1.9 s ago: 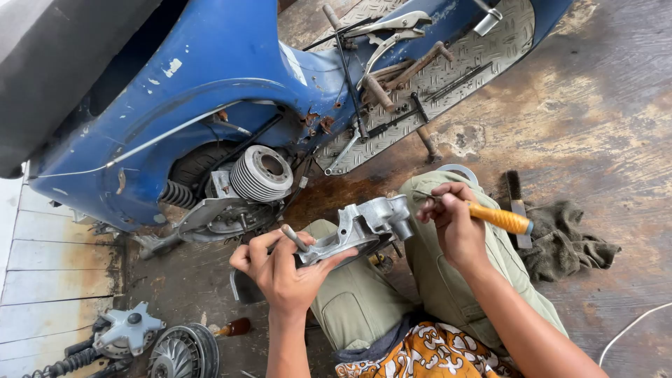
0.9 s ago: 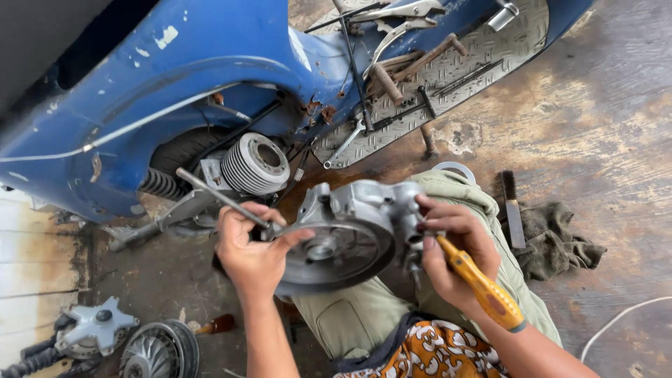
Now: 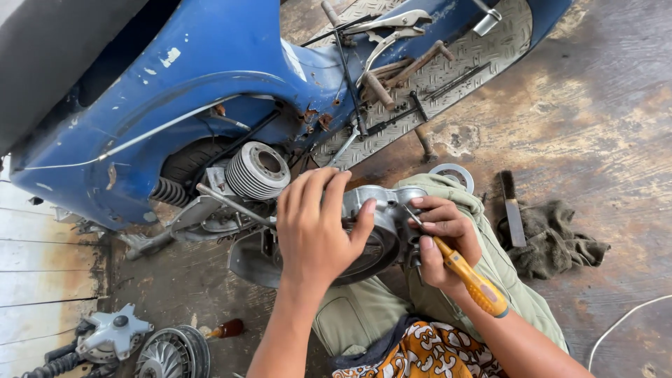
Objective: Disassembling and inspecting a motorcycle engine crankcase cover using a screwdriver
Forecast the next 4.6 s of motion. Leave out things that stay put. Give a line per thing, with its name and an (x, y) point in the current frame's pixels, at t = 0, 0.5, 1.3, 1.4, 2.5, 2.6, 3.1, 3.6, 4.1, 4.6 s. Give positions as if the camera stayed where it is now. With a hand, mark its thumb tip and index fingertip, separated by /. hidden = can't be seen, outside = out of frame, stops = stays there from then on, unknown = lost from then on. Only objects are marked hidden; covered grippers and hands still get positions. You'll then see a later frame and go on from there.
silver aluminium crankcase cover: (341, 233) (330, 241) (327, 238) (328, 238) (326, 236) (327, 236) (329, 236) (327, 234) (331, 232) (331, 231)
yellow-handled screwdriver: (464, 271) (453, 275) (419, 273) (418, 273) (414, 274) (414, 275) (413, 275) (418, 266) (430, 255) (425, 260)
left hand: (376, 200)/(350, 173) (354, 206)/(336, 196) (355, 203)/(333, 191) stops
right hand: (424, 235)/(425, 228) (409, 233)/(413, 231) (387, 226)/(386, 224) (386, 226)/(387, 224) (384, 223)/(386, 222) (387, 224)/(389, 223) (385, 225)/(388, 225) (382, 220)/(385, 219) stops

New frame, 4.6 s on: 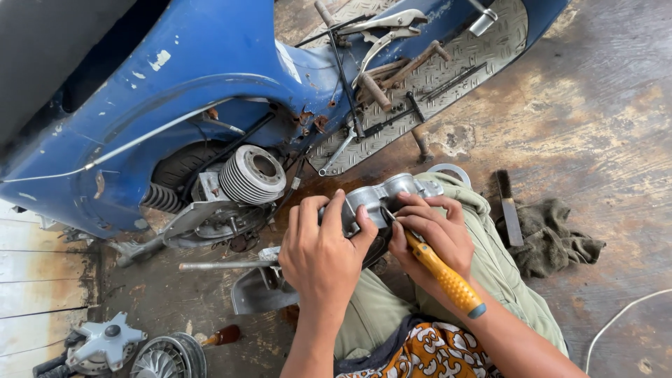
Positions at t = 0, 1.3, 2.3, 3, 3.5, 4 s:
yellow-handled screwdriver: (437, 267) (500, 227) (454, 265) (450, 263) (486, 261) (460, 264)
right hand: (391, 222)/(395, 223) (453, 207)/(456, 208) (404, 230)/(409, 226) (403, 234)/(406, 228) (435, 231)/(445, 220) (415, 237)/(419, 227)

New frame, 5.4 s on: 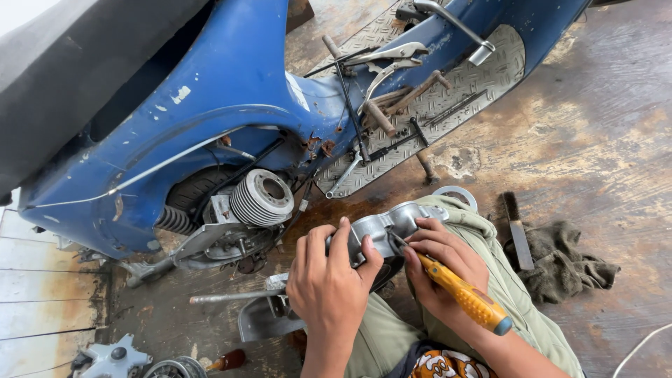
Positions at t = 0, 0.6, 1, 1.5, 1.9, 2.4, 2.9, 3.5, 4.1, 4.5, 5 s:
yellow-handled screwdriver: (452, 283) (438, 291) (448, 289) (447, 292) (442, 296) (502, 270) (501, 262) (462, 302) (436, 297) stops
left hand: (365, 238)/(343, 224) (366, 243)/(345, 227) (364, 243)/(342, 230) (364, 244)/(342, 231) (364, 243)/(343, 229) (363, 244)/(341, 230) (352, 242)/(333, 228) (359, 229)/(333, 220) (377, 253)/(346, 230) (380, 264)/(355, 237) (381, 263)/(357, 238)
right hand: (405, 254)/(410, 246) (400, 258)/(404, 250) (402, 261)/(405, 251) (403, 265)/(406, 255) (401, 264)/(404, 254) (457, 247)/(459, 238) (462, 242)/(462, 234) (419, 273)/(422, 267) (403, 273)/(406, 260) stops

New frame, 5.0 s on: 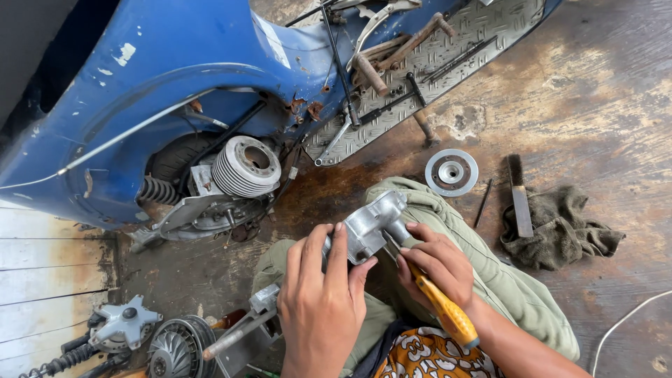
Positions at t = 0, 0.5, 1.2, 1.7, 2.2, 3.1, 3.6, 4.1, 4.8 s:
silver aluminium crankcase cover: (328, 273) (327, 276) (329, 275) (330, 273) (329, 276) (329, 273) (328, 273) (325, 263) (332, 250)
yellow-handled screwdriver: (434, 292) (436, 293) (435, 293) (439, 290) (433, 296) (431, 299) (490, 261) stops
left hand: (369, 258)/(343, 231) (370, 259)/(345, 233) (369, 257)/(349, 233) (369, 258)/(350, 233) (371, 260)/(350, 234) (365, 260)/(349, 234) (366, 264)/(350, 235) (361, 264)/(339, 236) (358, 249)/(309, 216)
right hand: (398, 258)/(405, 252) (401, 258)/(406, 252) (400, 257)/(405, 252) (400, 257)/(404, 249) (397, 258)/(403, 252) (395, 256)/(402, 253) (456, 237)/(454, 229) (458, 235)/(451, 231) (438, 239)/(445, 229)

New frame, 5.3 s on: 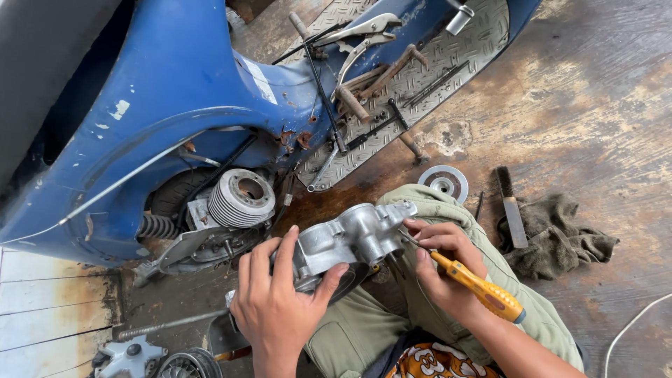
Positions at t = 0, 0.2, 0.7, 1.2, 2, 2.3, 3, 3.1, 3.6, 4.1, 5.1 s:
silver aluminium crankcase cover: (320, 269) (317, 266) (311, 250) (309, 248) (315, 250) (313, 249) (306, 246) (306, 244) (304, 245) (300, 252) (301, 243)
yellow-handled screwdriver: (467, 278) (471, 260) (466, 247) (465, 260) (486, 242) (480, 248) (427, 265) (427, 259) (431, 253) (423, 264) (427, 252)
left hand: (344, 260)/(294, 234) (341, 252)/(288, 227) (326, 220)/(277, 203) (324, 214)/(275, 200) (325, 223)/(273, 204) (324, 221)/(272, 204) (321, 213)/(268, 199) (318, 210)/(266, 198) (317, 211)/(268, 197) (352, 220)/(261, 185) (362, 226)/(304, 194)
right hand: (417, 254)/(424, 248) (423, 245)/(427, 240) (421, 238)/(424, 231) (420, 245)/(425, 237) (448, 226)/(448, 219) (439, 235)/(441, 227) (395, 259)/(399, 256) (393, 256)/(398, 252) (389, 247)/(392, 244) (388, 255)/(388, 252) (397, 254)/(399, 244)

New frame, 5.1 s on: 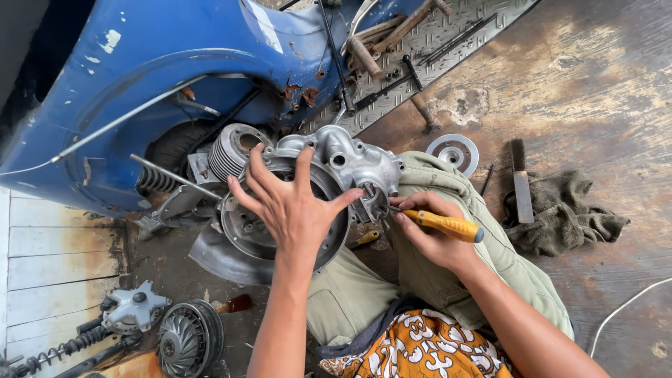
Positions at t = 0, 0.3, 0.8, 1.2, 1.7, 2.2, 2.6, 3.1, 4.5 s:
yellow-handled screwdriver: (433, 220) (430, 220) (433, 214) (435, 214) (430, 219) (434, 214) (429, 215) (419, 218) (406, 202)
right hand: (401, 221)/(403, 211) (400, 223)/(395, 214) (402, 218)/(400, 210) (405, 220)/(409, 206) (403, 225)/(403, 213) (408, 219)/(407, 209) (404, 221)/(399, 210) (398, 226)/(392, 215) (399, 214)/(385, 205)

